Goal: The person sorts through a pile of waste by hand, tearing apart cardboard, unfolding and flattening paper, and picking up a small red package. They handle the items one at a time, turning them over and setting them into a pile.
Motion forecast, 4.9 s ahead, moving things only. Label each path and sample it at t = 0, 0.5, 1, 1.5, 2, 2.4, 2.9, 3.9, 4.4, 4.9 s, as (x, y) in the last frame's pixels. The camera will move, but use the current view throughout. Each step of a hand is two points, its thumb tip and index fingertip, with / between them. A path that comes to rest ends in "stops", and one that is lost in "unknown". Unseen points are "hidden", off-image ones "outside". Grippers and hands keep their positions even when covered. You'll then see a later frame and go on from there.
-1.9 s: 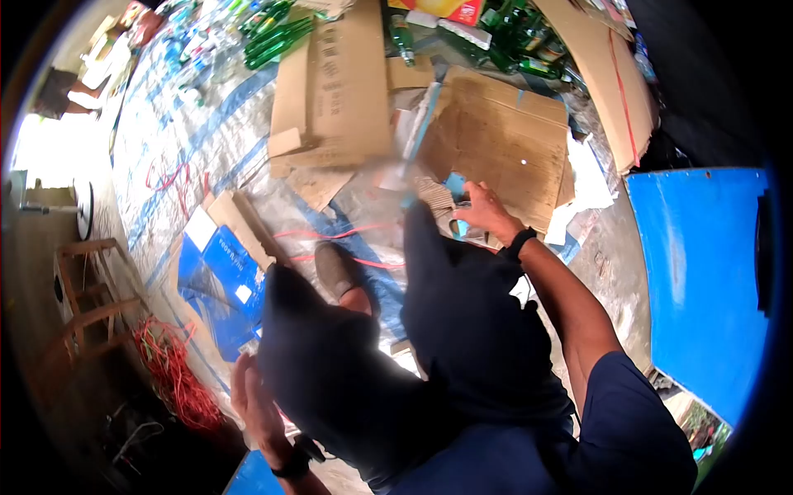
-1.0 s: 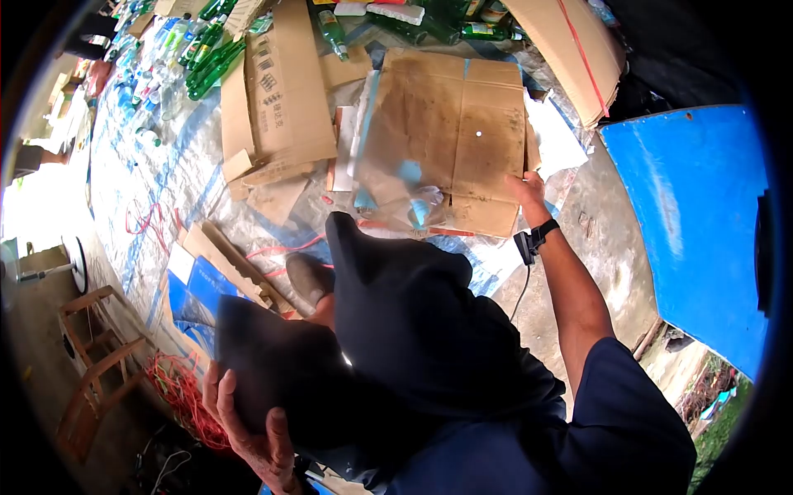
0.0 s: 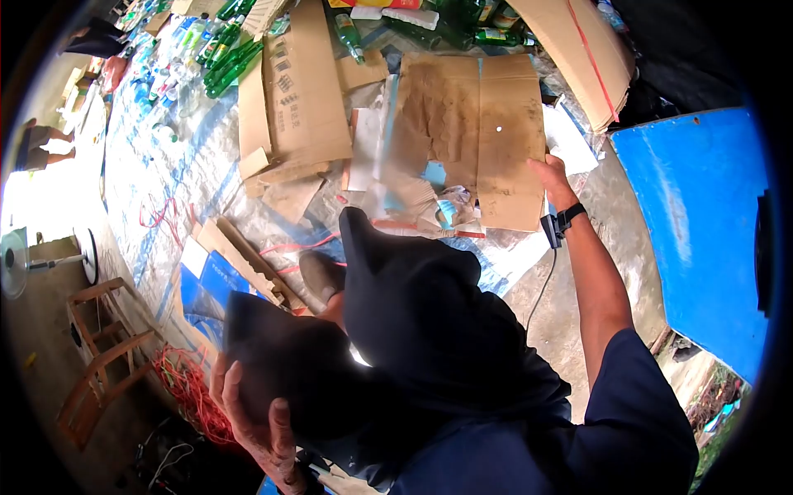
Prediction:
torn brown cardboard with light blue patches: (465, 136) (464, 136) (467, 128) (464, 123) (453, 118) (452, 130) (453, 133) (383, 139) (309, 204) (489, 267)
left hand: (283, 394)/(236, 361) (284, 394)/(234, 359) (281, 395)/(236, 361) (203, 425)/(198, 362) (353, 203)/(377, 219) (361, 177)/(382, 166) (366, 164)/(371, 158) (211, 149)/(227, 130) (123, 219)/(135, 185) (150, 202)/(179, 171)
right hand: (525, 155)/(525, 153) (515, 146)/(510, 146) (517, 112)/(502, 116) (512, 100)/(502, 103) (513, 99)/(501, 102) (523, 128)/(511, 131) unknown

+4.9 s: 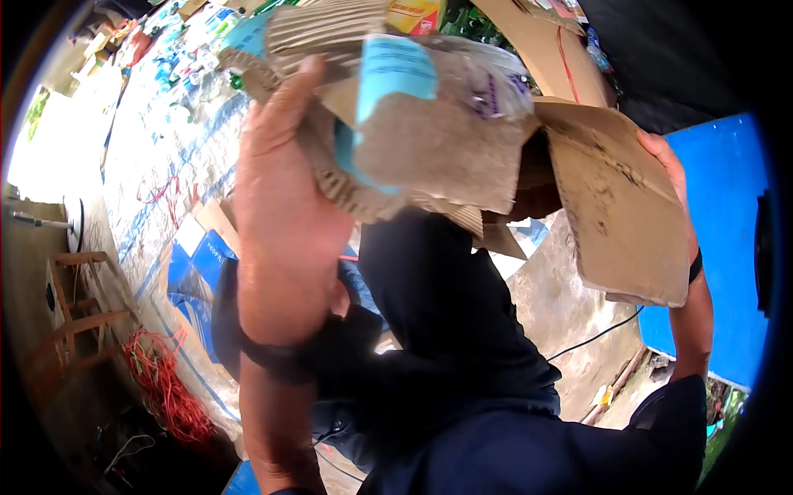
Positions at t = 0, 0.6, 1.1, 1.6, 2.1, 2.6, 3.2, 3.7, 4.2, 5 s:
torn brown cardboard with light blue patches: (508, 155) (605, 213) (620, 258) (610, 252) (454, 89) (232, 142) (180, 228) (169, 280) (165, 300) (208, 290)
left hand: (296, 67)/(336, 55) (543, 117)/(532, 99) (604, 202)/(603, 182) (582, 200)/(577, 176) (220, 133)/(218, 98) (101, 260)/(106, 237) (113, 295)/(115, 277) (120, 351)/(117, 335) (135, 371)/(130, 360) (225, 361)/(223, 360)
right hand: (641, 120)/(604, 123) (704, 217)/(675, 204) (685, 294)/(663, 272) (688, 267)/(669, 241) (598, 68)/(547, 46) (236, 10)/(240, 36) (157, 147)/(166, 166) (142, 219)/(148, 224) (128, 249)/(132, 252) (254, 280)/(262, 269)

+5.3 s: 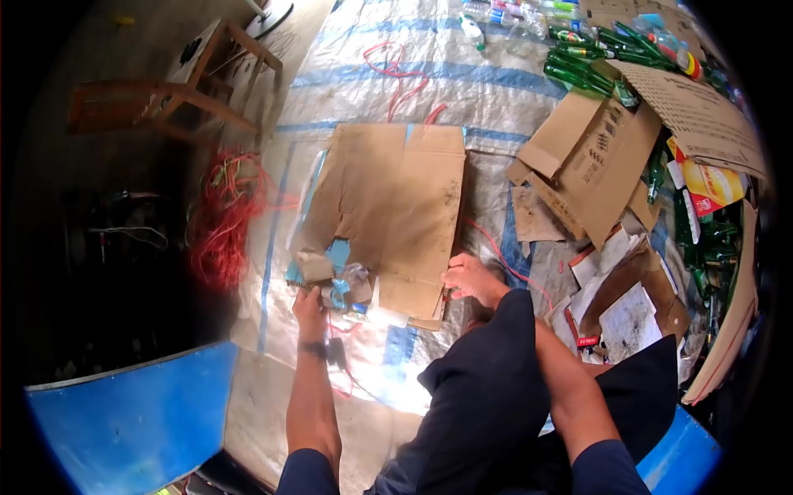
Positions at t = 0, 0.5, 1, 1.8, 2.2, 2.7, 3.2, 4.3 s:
torn brown cardboard with light blue patches: (384, 217) (397, 201) stops
dirt-stained white paper sheet: (629, 322) (629, 322) (629, 322) (629, 322) (624, 328) (612, 324) stops
left hand: (316, 285)/(314, 281) (341, 308)/(331, 303) (384, 321)/(385, 310) (562, 464)/(579, 432) (550, 441)/(571, 418) (552, 431)/(583, 415) (554, 428)/(584, 413) (555, 430)/(589, 407)
right hand: (442, 272)/(447, 264) (479, 250)/(480, 250) (636, 206)/(625, 199) unknown

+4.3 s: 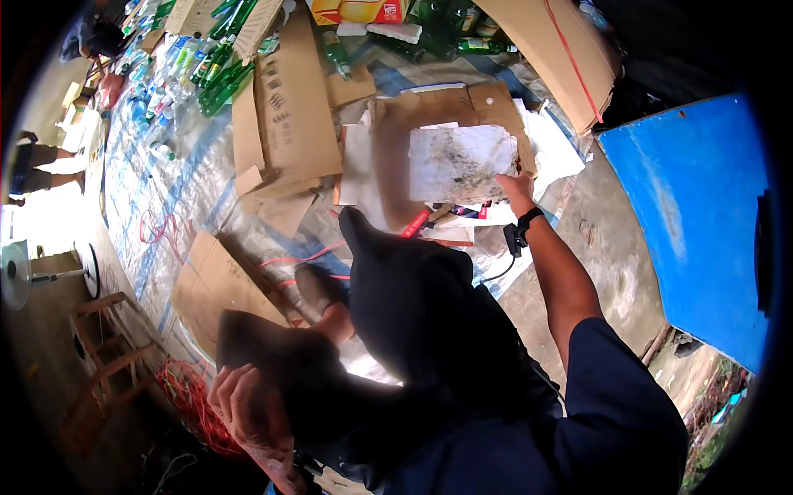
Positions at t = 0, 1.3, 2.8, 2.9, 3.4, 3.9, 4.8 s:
dirt-stained white paper sheet: (462, 163) (451, 158) (308, 136) (274, 156) (229, 248) (200, 308) (228, 301)
left hand: (271, 393)/(254, 369) (268, 389)/(249, 373) (219, 252)/(269, 227) (208, 235)/(253, 212) (196, 282)/(200, 271) (175, 332)/(176, 323) (234, 359)/(227, 357)
right hand: (495, 171)/(507, 169) (482, 181)/(482, 163) (269, 161)/(263, 149) (233, 184)/(228, 172) (203, 285)/(206, 278) (276, 223)/(283, 219) (455, 204)/(458, 203)

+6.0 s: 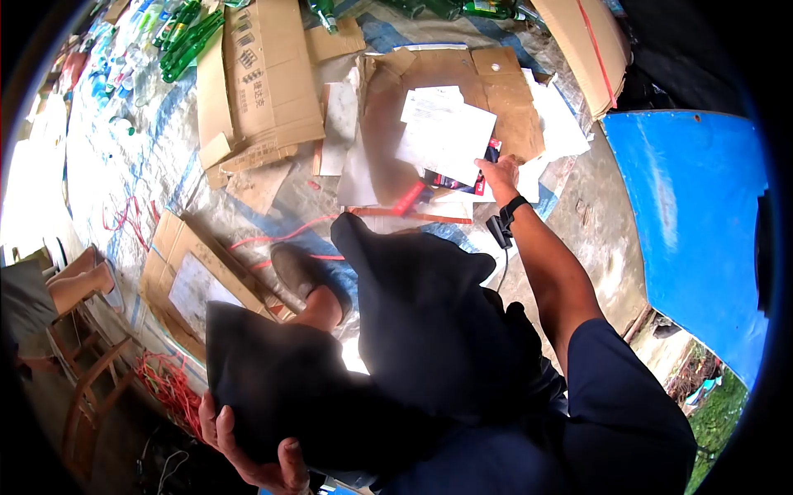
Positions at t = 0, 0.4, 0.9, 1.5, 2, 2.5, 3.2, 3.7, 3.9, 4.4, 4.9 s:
white leaflet with red and black package: (450, 139) (446, 138) (442, 138) (432, 135) (435, 133) (441, 140) (429, 131) (430, 114) (425, 117) (421, 119) (429, 104)
right hand: (476, 158)/(500, 159) (465, 154)/(498, 153) (459, 154)/(495, 155) (456, 151)/(470, 154) (460, 143)/(468, 147) (467, 155)/(477, 153) (449, 135)/(444, 130) (452, 112)/(466, 112) (450, 114)/(466, 112) (447, 119)/(447, 117) (461, 104)/(454, 99)

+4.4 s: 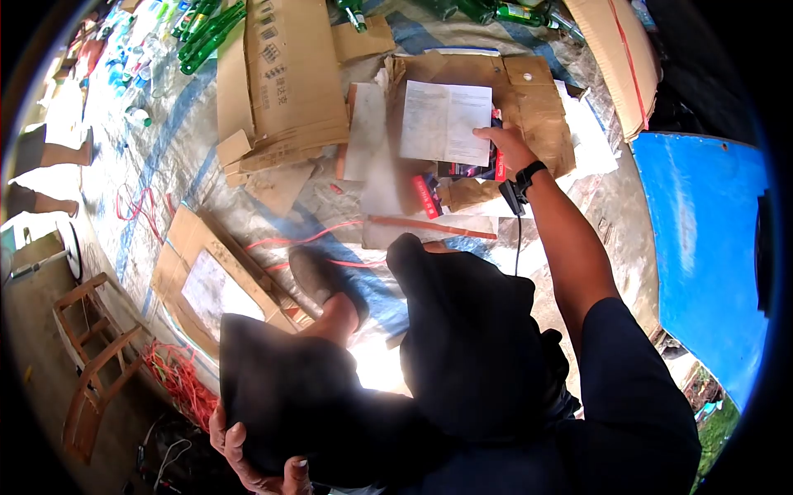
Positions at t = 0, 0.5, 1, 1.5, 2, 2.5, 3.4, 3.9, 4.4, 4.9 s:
white leaflet with red and black package: (450, 126) (461, 113) (326, 131) (245, 222) (249, 230) (252, 254) (196, 285) stops
left hand: (301, 460)/(238, 424) (309, 464)/(242, 421) (306, 463)/(248, 439) (219, 448)/(218, 406) (200, 310)/(215, 285) (209, 327)/(219, 305) (233, 343)/(238, 335) (227, 428)/(225, 406) (297, 448)/(254, 431) (289, 437)/(250, 423)
right hand: (477, 130)/(477, 127) (496, 118)/(488, 111) (329, 135)/(321, 118) (204, 262)/(204, 247) (211, 290)/(202, 267) (217, 305)/(220, 283) (448, 181)/(445, 180) (483, 176)/(495, 163) (479, 154)/(486, 126) (476, 158)/(484, 126)

